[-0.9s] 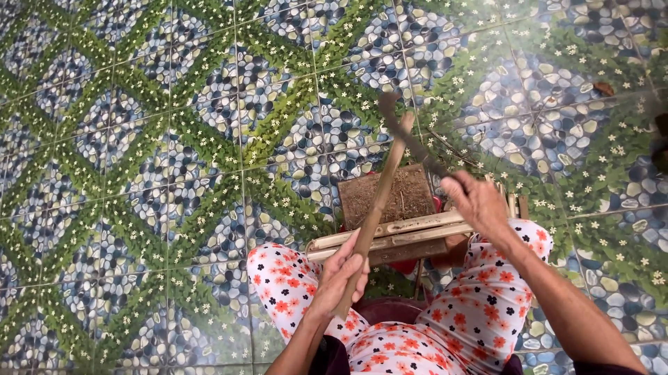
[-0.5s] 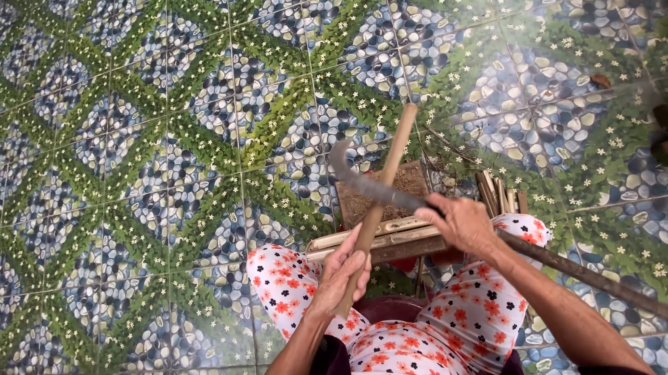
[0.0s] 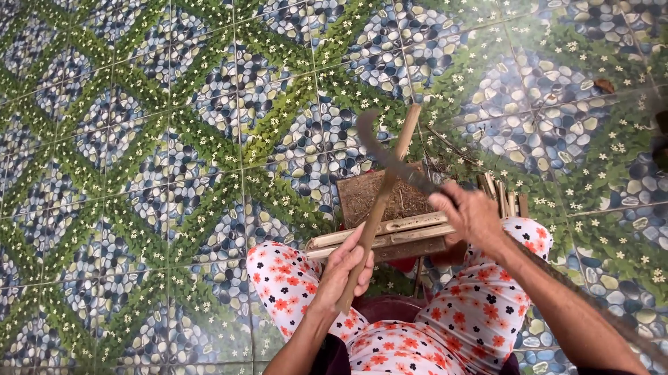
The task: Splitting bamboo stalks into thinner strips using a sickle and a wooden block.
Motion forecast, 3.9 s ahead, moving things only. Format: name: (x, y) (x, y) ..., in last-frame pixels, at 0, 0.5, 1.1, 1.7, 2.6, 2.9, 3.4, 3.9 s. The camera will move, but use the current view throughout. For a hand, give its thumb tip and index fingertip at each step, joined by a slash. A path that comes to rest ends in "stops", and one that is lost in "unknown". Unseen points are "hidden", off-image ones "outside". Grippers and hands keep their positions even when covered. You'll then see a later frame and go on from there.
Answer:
flat bamboo strip: (379, 207) (384, 227) (382, 208) (386, 218) (384, 196) (385, 215) (391, 202) (386, 229)
long-handled sickle: (466, 211) (475, 187) (464, 227) (478, 211) (465, 225) (472, 212) (468, 223) (479, 192)
left hand: (361, 252)/(365, 222) (358, 276)/(370, 245) (364, 263)/(360, 231) (363, 278)/(360, 243) (366, 239)/(372, 221) (365, 260)/(370, 236) (378, 247)/(391, 233) (369, 273)/(385, 257)
right hand: (436, 202)/(437, 198) (454, 176)/(458, 186) (430, 225)/(430, 212) (447, 198)/(448, 198) (426, 218)/(436, 213) (439, 199)/(439, 200) (431, 219)/(433, 207) (454, 177)/(460, 170)

